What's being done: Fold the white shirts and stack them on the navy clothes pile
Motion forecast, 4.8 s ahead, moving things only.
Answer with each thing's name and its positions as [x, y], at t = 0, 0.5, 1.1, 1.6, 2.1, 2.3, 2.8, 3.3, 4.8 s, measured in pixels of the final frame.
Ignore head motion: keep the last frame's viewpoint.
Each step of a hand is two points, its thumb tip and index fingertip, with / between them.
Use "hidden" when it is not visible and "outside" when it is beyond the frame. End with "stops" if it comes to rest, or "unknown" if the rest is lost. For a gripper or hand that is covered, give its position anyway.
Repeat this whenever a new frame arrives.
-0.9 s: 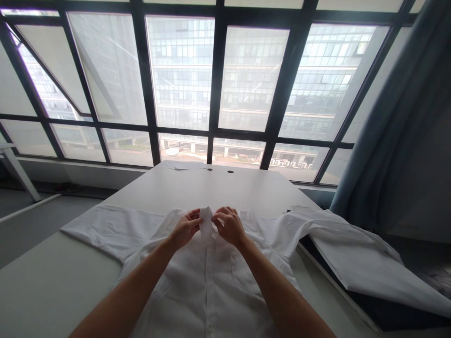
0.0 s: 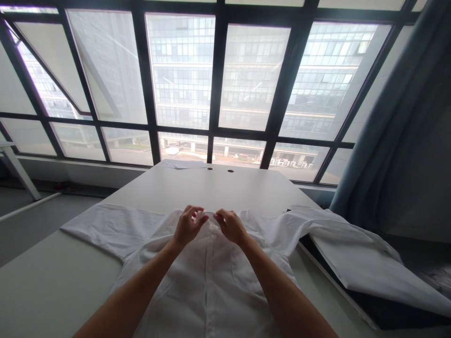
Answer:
white button-up shirt: [207, 286] [208, 287] [207, 287] [207, 288] [207, 286] [208, 286] [207, 285] [208, 284] [207, 251]
left hand: [208, 215]/[204, 212] [194, 211]/[196, 208] [221, 232]/[221, 232] [222, 239]/[223, 235] [220, 236]/[219, 238] [219, 235]/[219, 237] [215, 223]/[216, 220] [200, 214]/[198, 217] [197, 196]/[195, 190]
right hand: [214, 215]/[214, 220] [236, 219]/[233, 213] [230, 217]/[230, 211] [227, 212]/[228, 215] [230, 214]/[234, 211] [230, 219]/[226, 213] [227, 219]/[222, 219] [237, 216]/[231, 217] [233, 204]/[233, 196]

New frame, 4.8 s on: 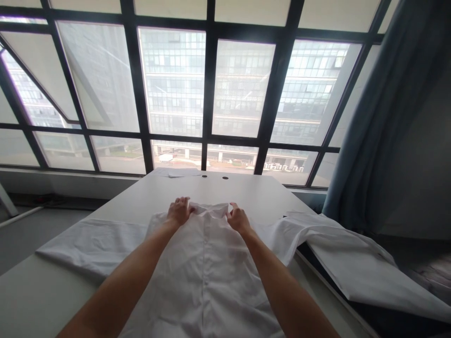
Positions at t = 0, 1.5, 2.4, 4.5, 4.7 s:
white button-up shirt: [204, 268] [197, 275] [199, 267] hidden [203, 308]
right hand: [229, 214]/[229, 206] [233, 226]/[232, 224] [204, 225]/[204, 216] [252, 256]/[254, 248] [250, 256]/[250, 247]

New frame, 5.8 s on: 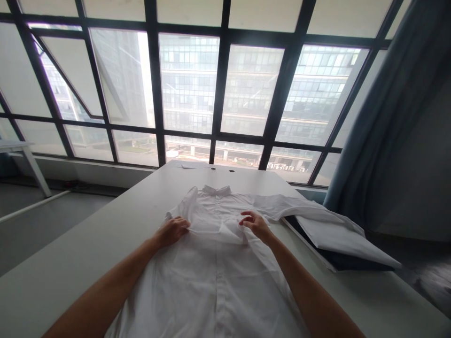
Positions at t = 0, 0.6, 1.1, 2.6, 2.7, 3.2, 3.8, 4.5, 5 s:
white button-up shirt: [216, 250] [217, 253] [217, 250] [215, 241] stops
left hand: [187, 229]/[190, 229] [187, 229]/[191, 231] [186, 217]/[191, 217] [194, 215]/[190, 206] [194, 212]/[190, 204] [206, 221]/[204, 210] [197, 195]/[194, 191] unknown
right hand: [241, 221]/[240, 215] [255, 215]/[253, 216] [251, 282]/[265, 282] [236, 292]/[225, 259] [233, 291]/[224, 260] [220, 268]/[211, 243] [217, 267]/[206, 256] [220, 272]/[208, 253] [267, 204]/[270, 203]

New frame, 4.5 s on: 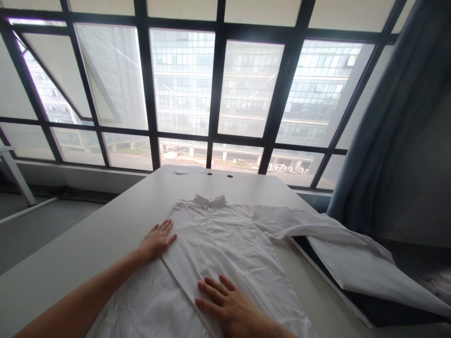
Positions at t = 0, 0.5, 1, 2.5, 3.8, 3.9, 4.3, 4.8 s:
white button-up shirt: [206, 265] [206, 265] hidden [208, 289] [217, 274] [218, 272] [217, 272] [214, 284]
right hand: outside/[194, 303] [271, 224]/[275, 220] unknown

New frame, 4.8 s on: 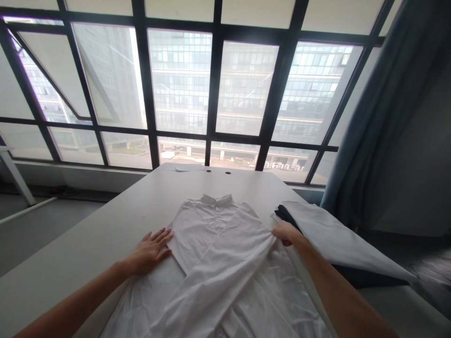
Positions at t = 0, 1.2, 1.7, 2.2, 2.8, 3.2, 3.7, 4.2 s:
white button-up shirt: [217, 266] [216, 251] [216, 251] [216, 251] [216, 251] [216, 251] [216, 251] [217, 232]
left hand: [172, 250]/[175, 235] [196, 211]/[193, 204] [197, 223]/[195, 213] [195, 237]/[192, 224] [205, 212]/[206, 207] [217, 242]/[221, 231] [179, 239]/[177, 228] [159, 250]/[157, 246]
right hand: [275, 232]/[276, 235] [237, 214]/[243, 204] [239, 220]/[246, 209] [238, 236]/[245, 225] [231, 213]/[234, 206] [223, 216]/[226, 208] [259, 230]/[267, 227] unknown

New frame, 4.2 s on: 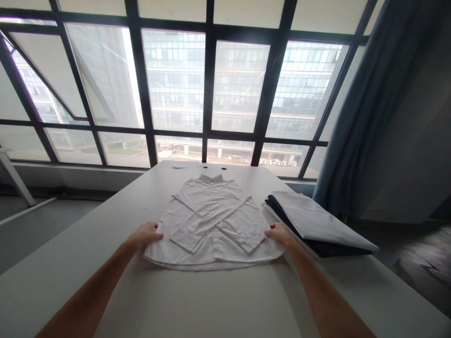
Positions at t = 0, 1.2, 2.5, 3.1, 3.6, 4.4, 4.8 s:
white button-up shirt: [212, 218] [222, 218] [215, 229] [216, 239] [211, 239] stops
left hand: [160, 234]/[158, 231] [208, 236]/[210, 229] [209, 245]/[212, 245] [213, 251]/[219, 237] [210, 235]/[213, 222] [202, 198]/[200, 192] [229, 208]/[229, 200]

